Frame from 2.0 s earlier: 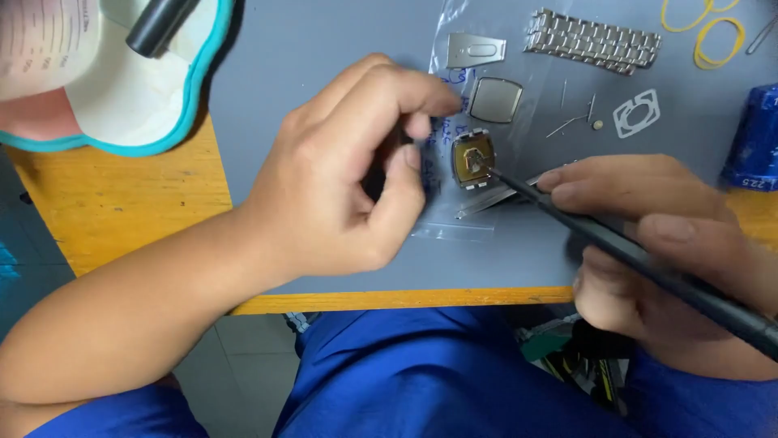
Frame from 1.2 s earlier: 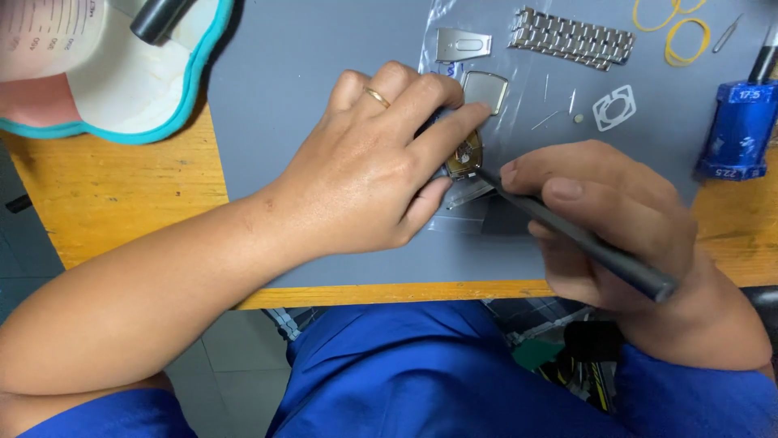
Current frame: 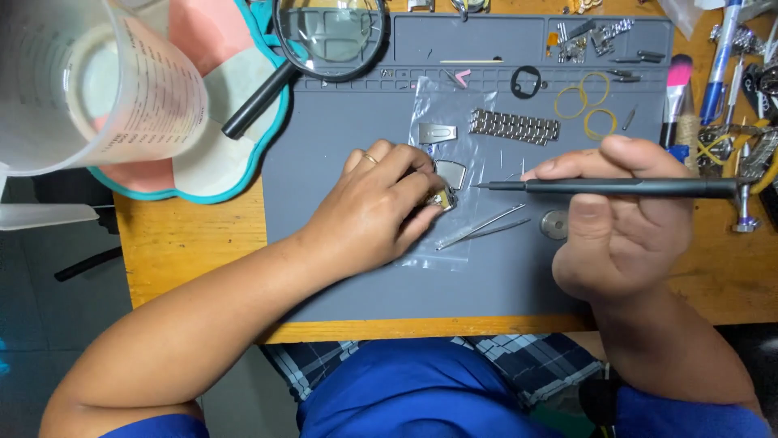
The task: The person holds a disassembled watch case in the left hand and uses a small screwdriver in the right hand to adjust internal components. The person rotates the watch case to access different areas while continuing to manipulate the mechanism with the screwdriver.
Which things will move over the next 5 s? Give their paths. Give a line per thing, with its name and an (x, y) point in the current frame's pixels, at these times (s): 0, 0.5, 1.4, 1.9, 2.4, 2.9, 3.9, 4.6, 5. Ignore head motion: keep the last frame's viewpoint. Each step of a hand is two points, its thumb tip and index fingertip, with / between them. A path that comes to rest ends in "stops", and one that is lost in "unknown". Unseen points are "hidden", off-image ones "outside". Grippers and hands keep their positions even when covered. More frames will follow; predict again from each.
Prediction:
watch case with yellow dial: (440, 200) (437, 204) (447, 203) (432, 186) (434, 164) (437, 157) (440, 157) stops
dark grey precision screwdriver: (608, 186) (624, 156) (631, 144) (641, 147) (576, 149) (550, 150) (536, 134) (529, 143) (527, 144)
left hand: (441, 209)/(437, 189) (447, 235)/(434, 172) (441, 219)/(448, 188) (441, 201)/(428, 189) (438, 184)/(452, 166) (436, 169)/(456, 147) (437, 173)/(458, 144) (443, 189)/(457, 137) (443, 192)/(454, 135)
right hand: (586, 190)/(613, 144) (617, 164)/(626, 131) (596, 154)/(635, 120) (614, 157)/(628, 135) (559, 157)/(577, 121) (553, 155)/(557, 130) (540, 140)/(556, 112) (553, 153)/(556, 108) (546, 153)/(552, 111)

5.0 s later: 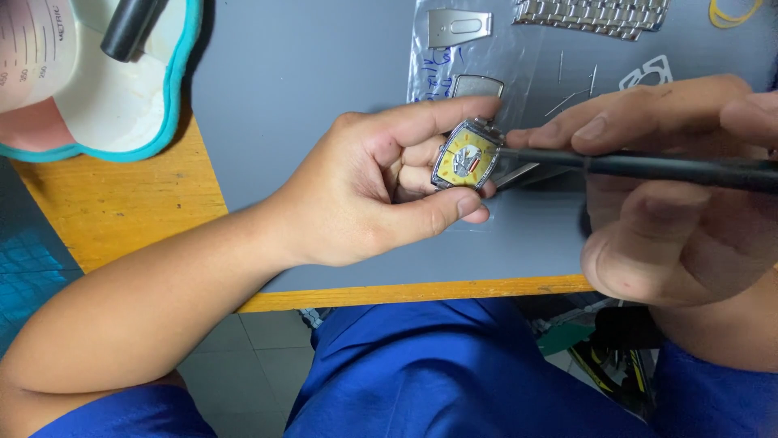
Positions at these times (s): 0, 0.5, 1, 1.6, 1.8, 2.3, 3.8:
dark grey precision screwdriver: (642, 167) (656, 176) (670, 187) (663, 187) (658, 188) (651, 193) (657, 174)
right hand: (679, 188)/(727, 110) (666, 194)/(725, 133) (656, 194)/(715, 133) (650, 202)/(712, 136) (641, 206)/(712, 136) (631, 205)/(692, 146) (635, 198)/(721, 128)

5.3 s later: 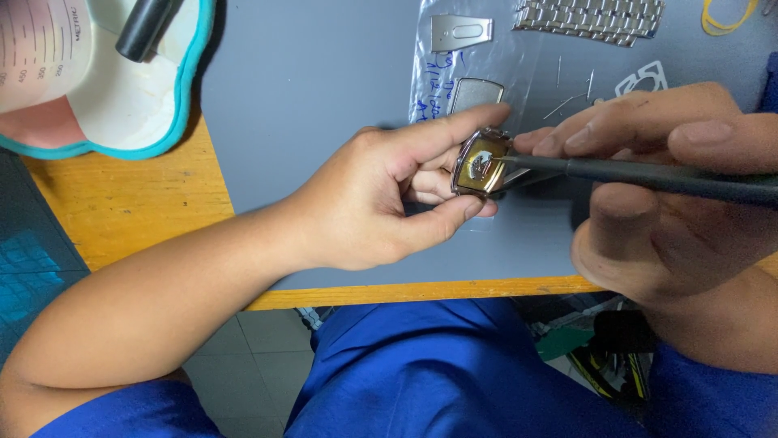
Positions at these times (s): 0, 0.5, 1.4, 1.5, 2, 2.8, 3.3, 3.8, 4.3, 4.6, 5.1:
watch case with yellow dial: (483, 164) (481, 162) (453, 158) (453, 161) (447, 171) (444, 175) stops
dark grey precision screwdriver: (644, 175) (639, 178) (644, 114) (641, 113) (618, 123) (609, 136) (606, 140) (603, 140) stops
left hand: (473, 210)/(500, 111) (473, 208)/(501, 108) (468, 210)/(504, 111) (468, 209)/(505, 112) (455, 206)/(499, 124) (452, 209)/(495, 133) stops
right hand: (619, 203)/(689, 147) (619, 201)/(690, 152) (658, 132)/(688, 75) (657, 121)/(683, 73) (638, 130)/(664, 83) (633, 140)/(659, 90) (640, 145)/(665, 87) (644, 146)/(660, 92) (648, 144)/(665, 91) (646, 143)/(663, 90) (643, 148)/(659, 89)

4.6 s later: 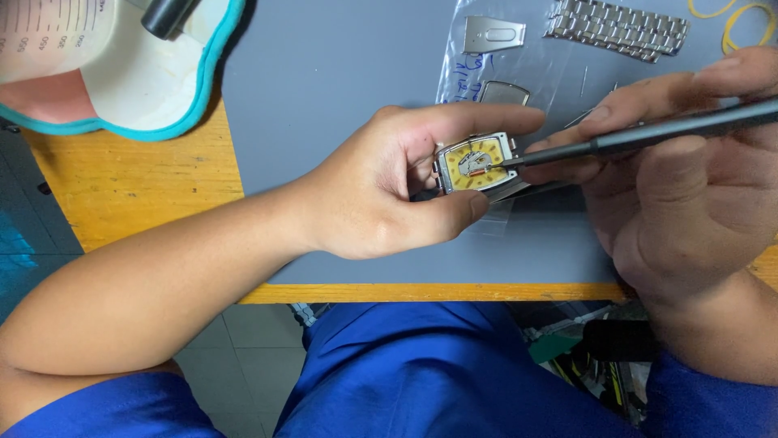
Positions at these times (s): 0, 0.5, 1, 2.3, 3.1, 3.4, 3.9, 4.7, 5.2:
watch case with yellow dial: (477, 164) (476, 164) (487, 149) (526, 141) (524, 141) (523, 143) stops
dark grey precision screwdriver: (641, 136) (637, 137) (650, 129) (718, 82) (728, 74) (724, 76) (720, 77) (713, 79) (711, 82)
left hand: (483, 194)/(537, 120) (481, 193)/(535, 120) (481, 181)/(538, 92) (517, 190)/(551, 71) (515, 196)/(554, 78) stops
right hand: (687, 138)/(707, 87) (683, 144)/(702, 86) (766, 90)/(724, 64) (742, 75)/(738, 47) (741, 72)/(741, 39) (743, 69)/(739, 42) (743, 69)/(738, 43) (740, 74)/(741, 46) (745, 76)/(745, 49)

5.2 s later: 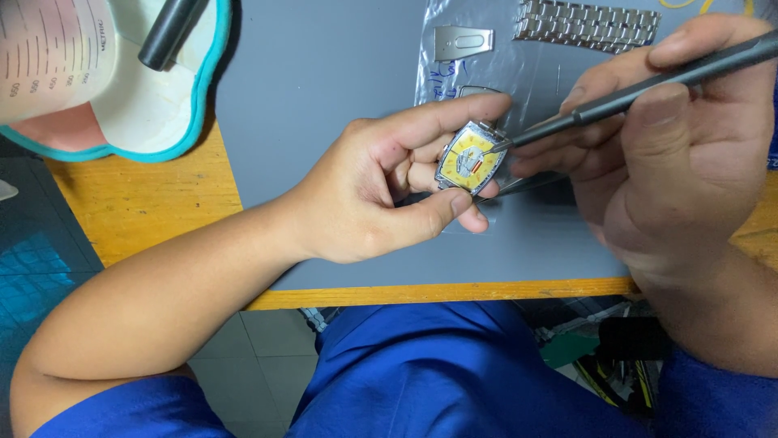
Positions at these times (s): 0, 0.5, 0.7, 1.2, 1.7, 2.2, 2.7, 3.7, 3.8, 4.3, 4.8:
dark grey precision screwdriver: (638, 95) (633, 97) (633, 96) (630, 98) (627, 101) (625, 104) (618, 111) (614, 120) stops
right hand: (661, 90)/(668, 62) (659, 93)/(665, 59) (657, 96)/(663, 62) (664, 94)/(665, 60) (670, 93)/(662, 59) (672, 90)/(665, 58) (678, 84)/(657, 74) (674, 77)/(651, 73) (676, 68)/(654, 69) (672, 69)/(654, 72) (666, 80)/(649, 82)

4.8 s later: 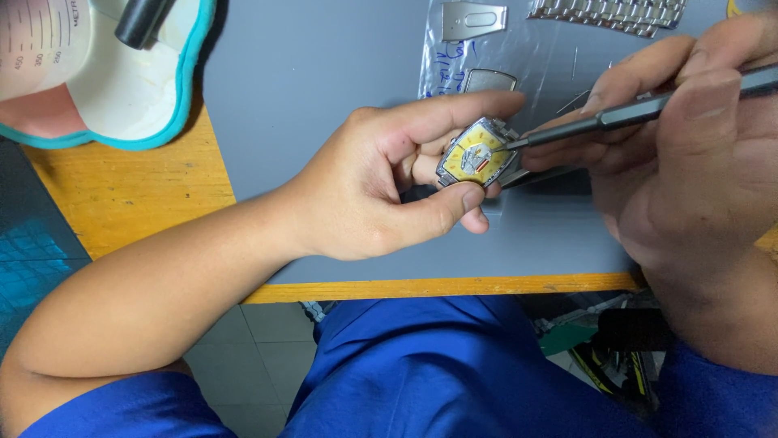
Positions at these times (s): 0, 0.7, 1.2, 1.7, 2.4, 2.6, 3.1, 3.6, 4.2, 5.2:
watch case with yellow dial: (477, 156) (476, 155) (476, 155) (477, 152) (460, 152) (449, 175) (426, 169) (447, 166) (458, 157) (462, 154)
dark grey precision screwdriver: (644, 109) (641, 112) (642, 114) (645, 118) (692, 139) (706, 165) (707, 223) (699, 162) (671, 152) (643, 141)
left hand: (479, 201)/(514, 100) (479, 201)/(514, 100) (477, 202)/(513, 102) (478, 189)/(516, 106) (472, 203)/(508, 92) (468, 214)/(504, 128) (449, 211)/(477, 140) (486, 203)/(491, 122) (498, 192)/(510, 129) (499, 184)/(515, 126)
right hand: (714, 62)/(689, 65) (710, 71)/(689, 67) (714, 64)/(695, 72) (715, 83)/(693, 77) (719, 144)/(722, 97) (709, 184)/(712, 125) (692, 259)/(689, 203) (697, 177)/(683, 140) (670, 177)/(681, 125) (656, 153)/(661, 112)

